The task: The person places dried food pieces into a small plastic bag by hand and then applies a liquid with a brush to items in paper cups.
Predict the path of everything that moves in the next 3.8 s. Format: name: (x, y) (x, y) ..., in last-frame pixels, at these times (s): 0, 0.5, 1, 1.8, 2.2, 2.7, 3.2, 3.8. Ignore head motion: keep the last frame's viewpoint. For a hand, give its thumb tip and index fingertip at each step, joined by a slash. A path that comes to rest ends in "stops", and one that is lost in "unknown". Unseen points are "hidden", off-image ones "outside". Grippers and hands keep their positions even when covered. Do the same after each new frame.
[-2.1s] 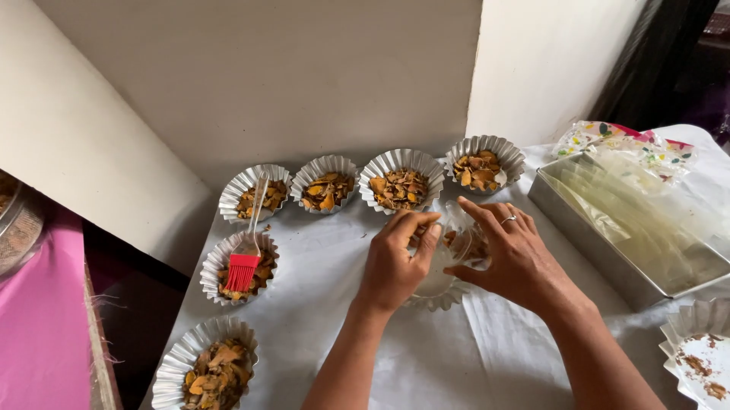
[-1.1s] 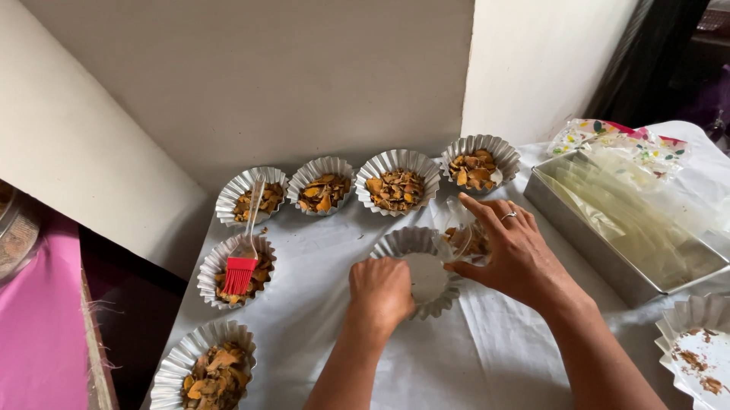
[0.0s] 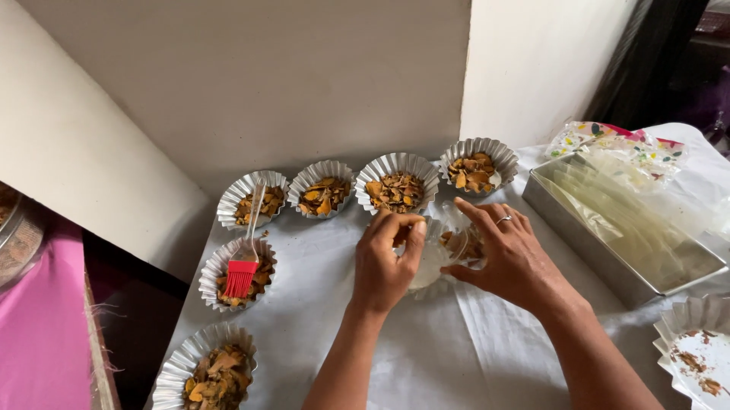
small clear plastic bag of dried pieces: (461, 241) (466, 249) (475, 260) (460, 269) (459, 272) (459, 269) (454, 263) (454, 261)
left hand: (419, 224)/(423, 225) (453, 252)/(449, 242) (456, 264)/(451, 255) (442, 243)/(423, 212) (453, 244)/(444, 246) (453, 241)/(446, 249) (441, 228)/(442, 235) (432, 225)/(432, 237)
right hand: (448, 274)/(457, 201) (446, 279)/(461, 200) (473, 221)/(465, 250) (456, 231)/(454, 239) (449, 237)/(451, 248) (450, 232)/(448, 244) (456, 223)/(446, 234) (478, 213)/(452, 228)

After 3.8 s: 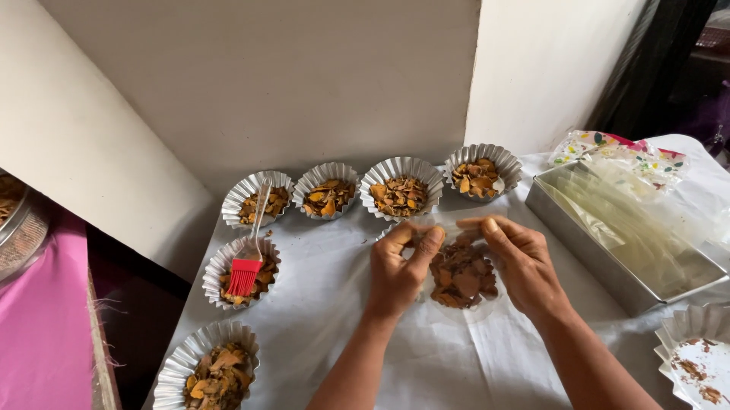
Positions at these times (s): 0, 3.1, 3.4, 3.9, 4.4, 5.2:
fluted metal tin full of dried pieces: (208, 369) (208, 369) (208, 369) (206, 370) (341, 319) (400, 256)
fluted metal tin with white bottom: (414, 260) (414, 260) (414, 260) (481, 255) (508, 251) (499, 239)
left hand: (440, 231)/(440, 244) (402, 223)/(395, 214) (327, 229)/(313, 224) (263, 377)/(246, 369) (385, 334)/(381, 328) (373, 239)/(364, 235)
right hand: (486, 221)/(460, 235) (576, 350)/(568, 319) (456, 316)/(449, 293) (470, 316)/(470, 269) (513, 299)/(502, 277) (486, 274)/(490, 256)

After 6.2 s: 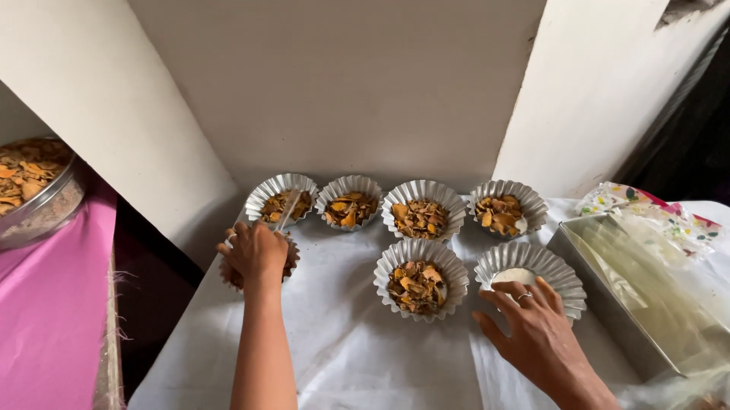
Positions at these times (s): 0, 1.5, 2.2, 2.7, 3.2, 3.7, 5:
red silicone brush with clear handle: (281, 224) (262, 216) (340, 227) (347, 235) (360, 245) (372, 261) (365, 264)
left hand: (274, 233)/(266, 234) (267, 216)/(258, 204) (364, 231)/(335, 211) (380, 240)/(358, 228) (389, 244)/(375, 237) (406, 256)/(392, 252) (400, 261)/(394, 257)
right hand: (478, 317)/(481, 293) (472, 323)/(470, 298) (438, 289)/(432, 276) (449, 278)/(448, 269) (438, 279)/(433, 267) (444, 275)/(438, 265) (449, 275)/(447, 269)

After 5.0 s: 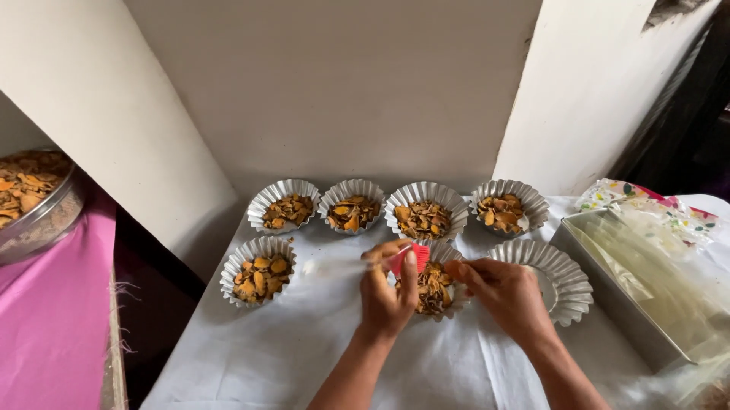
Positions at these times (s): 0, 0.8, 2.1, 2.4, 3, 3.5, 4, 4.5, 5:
red silicone brush with clear handle: (376, 262) (382, 253) (360, 255) (359, 252) (370, 244) (382, 258) (376, 247) (380, 250) (383, 253)
left hand: (411, 258)/(404, 254) (412, 251)/(404, 244) (396, 249)/(382, 244) (395, 247)/(380, 242) (399, 247)/(386, 241) (416, 254)/(399, 246) (407, 250)/(396, 242) (411, 248)/(398, 238) (417, 256)/(402, 247)
right hand: (459, 271)/(455, 266) (470, 275)/(469, 265) (519, 278)/(514, 270) (433, 291)/(426, 283) (438, 271)/(444, 261) (449, 263)/(445, 251) (529, 274)/(524, 260) (446, 301)/(454, 298) (449, 291)/(457, 289)

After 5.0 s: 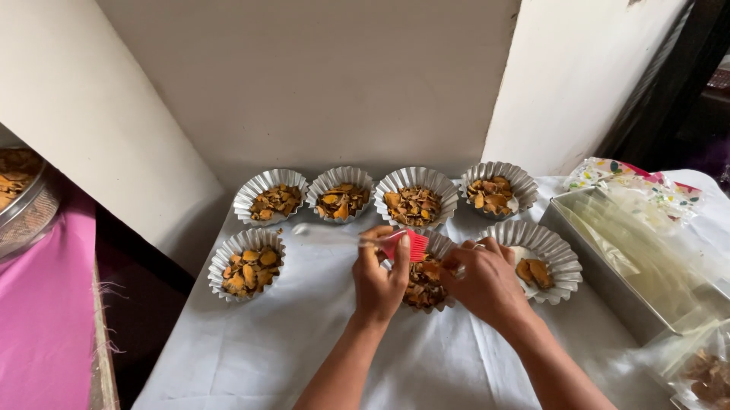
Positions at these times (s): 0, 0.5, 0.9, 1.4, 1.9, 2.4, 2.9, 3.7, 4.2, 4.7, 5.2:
red silicone brush with clear handle: (373, 240) (357, 242) (360, 232) (362, 234) (369, 235) (398, 274) (373, 254) (360, 247) (360, 240) (359, 237) (382, 249)
left hand: (407, 242)/(392, 233) (389, 236)/(376, 229) (391, 231)/(376, 223) (392, 232)/(376, 222) (399, 236)/(383, 224) (429, 261)/(419, 255) (407, 244)/(394, 236) (402, 243)/(385, 234) (395, 236)/(380, 226) (394, 231)/(379, 223) (417, 244)/(403, 236)
right hand: (441, 275)/(448, 273) (497, 253)/(500, 254) (471, 256)/(478, 256) (448, 271)/(449, 265) (455, 270)/(456, 265) (464, 256)/(461, 261) (474, 257)/(482, 245) (445, 255)/(431, 241) (517, 259)/(517, 252) (432, 276)/(438, 268) (444, 266)/(442, 252)

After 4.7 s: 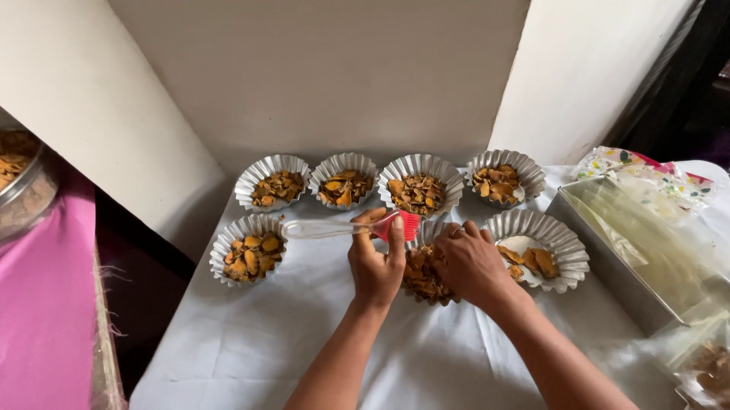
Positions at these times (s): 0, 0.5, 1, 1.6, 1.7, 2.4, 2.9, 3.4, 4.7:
red silicone brush with clear handle: (362, 228) (386, 241) (384, 230) (369, 224) (370, 225) (374, 230) (363, 225) (359, 227) (375, 224)
left hand: (398, 222)/(382, 214) (422, 236)/(407, 227) (417, 233)/(406, 224) (403, 225)/(387, 215) (403, 224)/(389, 214) (411, 231)/(397, 221) (398, 223)/(381, 213) (401, 225)/(382, 216) (410, 226)/(396, 218)
right hand: (435, 268)/(441, 260) (448, 258)/(446, 244) (492, 244)/(486, 234) (433, 271)/(436, 273) (428, 273)/(438, 274) (474, 248)/(473, 220) (427, 266)/(424, 262) (441, 260)/(442, 252) (436, 276)/(438, 273)

